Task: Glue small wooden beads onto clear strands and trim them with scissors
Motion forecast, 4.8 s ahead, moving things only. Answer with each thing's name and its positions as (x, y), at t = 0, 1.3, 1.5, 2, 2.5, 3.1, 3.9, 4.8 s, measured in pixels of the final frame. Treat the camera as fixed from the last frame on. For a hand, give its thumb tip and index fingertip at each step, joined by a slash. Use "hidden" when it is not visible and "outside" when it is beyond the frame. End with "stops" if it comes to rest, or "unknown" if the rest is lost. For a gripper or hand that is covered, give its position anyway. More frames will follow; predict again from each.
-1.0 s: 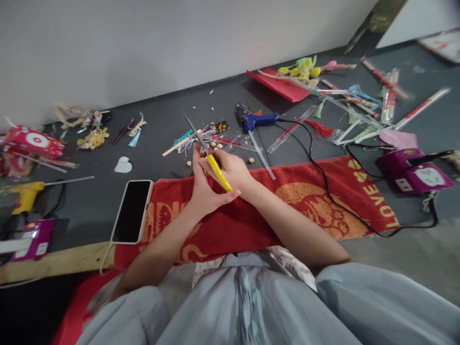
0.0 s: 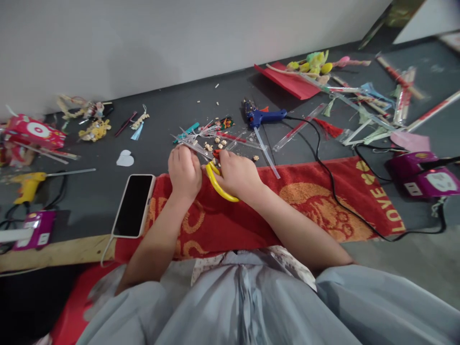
yellow-handled scissors: (211, 164) (236, 137) (223, 151) (217, 158) (217, 157) (218, 157) (220, 150) (216, 152)
thin wooden stick: (190, 144) (193, 140) (194, 140) (194, 141) (197, 140) (198, 140) (196, 138) (189, 135)
left hand: (192, 153)/(194, 153) (189, 146)/(194, 143) (188, 146)/(194, 142) (190, 148)/(196, 152) (194, 149)/(200, 150) (194, 150)/(200, 149) (187, 147)/(191, 140) (238, 200)/(217, 145)
right hand: (201, 165)/(220, 162) (224, 134)/(227, 159) (214, 152)/(230, 155) (208, 164)/(226, 157) (206, 164)/(225, 158) (207, 164)/(226, 160) (209, 155)/(225, 160) (204, 157)/(210, 169)

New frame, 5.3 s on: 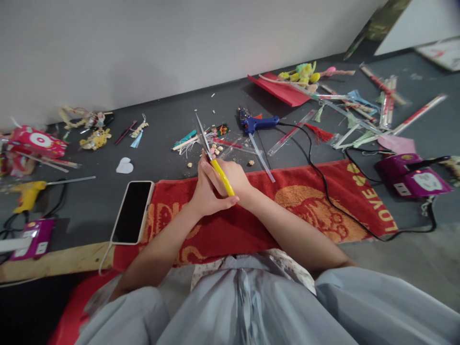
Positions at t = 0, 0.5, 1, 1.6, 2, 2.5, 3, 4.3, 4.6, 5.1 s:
yellow-handled scissors: (212, 158) (211, 160) (211, 159) (220, 152) (215, 161) (216, 162) (215, 163) (212, 158) (212, 158) (216, 156)
thin wooden stick: (187, 143) (187, 143) (187, 143) (196, 141) (194, 145) (196, 148) (193, 148) (184, 139) stops
left hand: (237, 203)/(214, 153) (237, 197)/(216, 154) (237, 196)/(215, 153) (205, 168)/(195, 148) (191, 156)/(193, 152) (193, 157)/(199, 161) (190, 156)/(196, 156) (238, 191)/(210, 152) (238, 191)/(211, 152) (205, 170)/(192, 152)
right hand: (202, 170)/(207, 169) (201, 169)/(209, 172) (200, 164)/(208, 172) (213, 155)/(231, 158) (210, 164)/(226, 162) (206, 168)/(223, 163) (206, 168)/(224, 166) (201, 165)/(204, 170) (202, 164)/(203, 170) (206, 159)/(223, 163)

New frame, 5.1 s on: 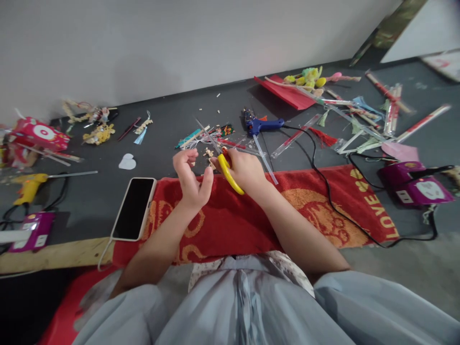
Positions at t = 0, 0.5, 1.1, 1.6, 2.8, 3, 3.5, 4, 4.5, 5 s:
yellow-handled scissors: (221, 155) (219, 159) (227, 148) (226, 150) (220, 159) (220, 159) (220, 158) (217, 159) stops
thin wooden stick: (195, 140) (196, 145) (224, 179) (185, 149) (191, 148) (191, 148) (193, 147) (189, 146) (190, 133) (190, 133)
left hand: (210, 169)/(197, 151) (193, 154)/(196, 149) (224, 181)/(224, 179) (185, 149)/(184, 148) (191, 150)/(188, 149) (191, 149)/(189, 149) (191, 149)/(189, 150) (187, 147)/(183, 147) (240, 199)/(219, 153) (239, 192)/(218, 157)
right hand: (211, 158)/(227, 163) (211, 163)/(229, 162) (219, 152)/(236, 159) (216, 153)/(230, 167) (209, 164)/(226, 163) (209, 165)/(226, 163) (208, 164)/(225, 165) (204, 166)/(224, 176) (206, 162)/(210, 170) (204, 164)/(208, 174)

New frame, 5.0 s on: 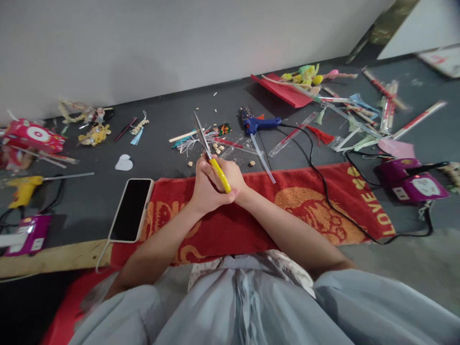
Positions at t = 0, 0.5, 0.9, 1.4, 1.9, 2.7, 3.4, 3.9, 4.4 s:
yellow-handled scissors: (211, 158) (213, 156) (219, 153) (220, 159) (219, 162) (218, 162) stops
thin wooden stick: (184, 135) (184, 135) (184, 135) (193, 145) (193, 150) (194, 149) stops
left hand: (237, 192)/(215, 157) (237, 192)/(213, 153) (220, 176)/(197, 146) (195, 156)/(195, 150) (194, 157)/(199, 159) (192, 156)/(198, 156) (192, 159)/(199, 160) stops
right hand: (201, 164)/(206, 174) (201, 162)/(204, 170) (209, 155)/(222, 162) (213, 163)/(228, 159) (208, 170)/(225, 160) (207, 168)/(226, 166) (208, 168)/(222, 160) (208, 168)/(224, 166) (203, 174)/(221, 163)

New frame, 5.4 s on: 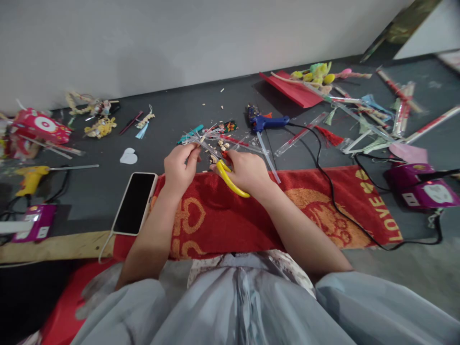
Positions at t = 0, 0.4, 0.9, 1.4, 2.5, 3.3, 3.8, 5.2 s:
yellow-handled scissors: (219, 159) (221, 160) (220, 160) (223, 153) (220, 153) (222, 148) (222, 154) (222, 157)
thin wooden stick: (201, 142) (202, 147) (201, 146) (197, 138) (196, 133) (196, 133) (201, 139) (195, 145)
left hand: (198, 149)/(201, 150) (200, 154)/(199, 165) (198, 153)/(198, 164) (191, 148)/(180, 127) (242, 189)/(220, 150) (224, 181)/(209, 144) (200, 151)/(195, 144) (196, 148)/(197, 152)
right hand: (210, 164)/(228, 165) (209, 168)/(227, 160) (211, 166)/(227, 163) (210, 156)/(224, 166) (209, 157)/(213, 167) (211, 151)/(223, 159) (214, 158)/(230, 154) (212, 163)/(227, 157)

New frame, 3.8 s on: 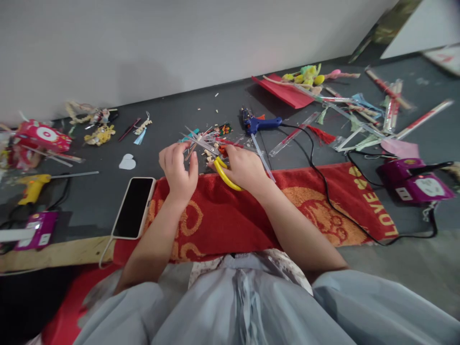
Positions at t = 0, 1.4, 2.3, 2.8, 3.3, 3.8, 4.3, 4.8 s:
thin wooden stick: (196, 143) (190, 149) (195, 151) (196, 150) (192, 153) stops
left hand: (196, 155)/(191, 147) (191, 152)/(193, 155) stops
right hand: (210, 160)/(225, 156) (207, 166)/(223, 160) (207, 167)/(223, 161) (207, 166)/(225, 165) (204, 168)/(221, 160) (206, 167)/(221, 160) (206, 166)/(224, 166) (204, 170)/(222, 162)

